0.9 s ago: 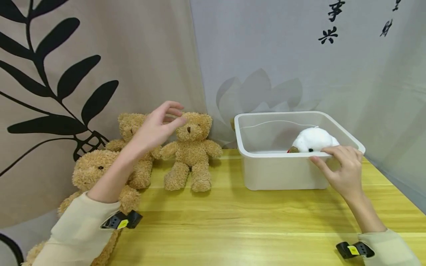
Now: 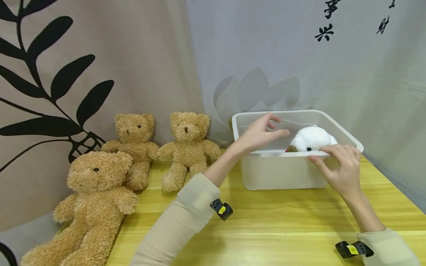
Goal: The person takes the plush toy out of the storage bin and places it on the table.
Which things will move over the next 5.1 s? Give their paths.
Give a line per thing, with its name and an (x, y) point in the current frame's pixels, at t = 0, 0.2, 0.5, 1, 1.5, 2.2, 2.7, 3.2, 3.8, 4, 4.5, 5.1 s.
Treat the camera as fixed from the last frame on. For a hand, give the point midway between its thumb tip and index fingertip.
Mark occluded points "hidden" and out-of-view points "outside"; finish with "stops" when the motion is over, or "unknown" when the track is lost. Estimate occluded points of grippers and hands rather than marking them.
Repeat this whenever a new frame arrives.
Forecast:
white plush dog in red hoodie: (312, 141) (312, 141) (312, 141) (312, 140) (308, 141) (300, 126) (280, 103) (236, 110) (206, 146) (194, 159) (176, 187) (165, 212)
left hand: (281, 126) (292, 129) (307, 131) (308, 134) (300, 138) (291, 108) (266, 78) (224, 81) (197, 120) (188, 135) (166, 166) (154, 195)

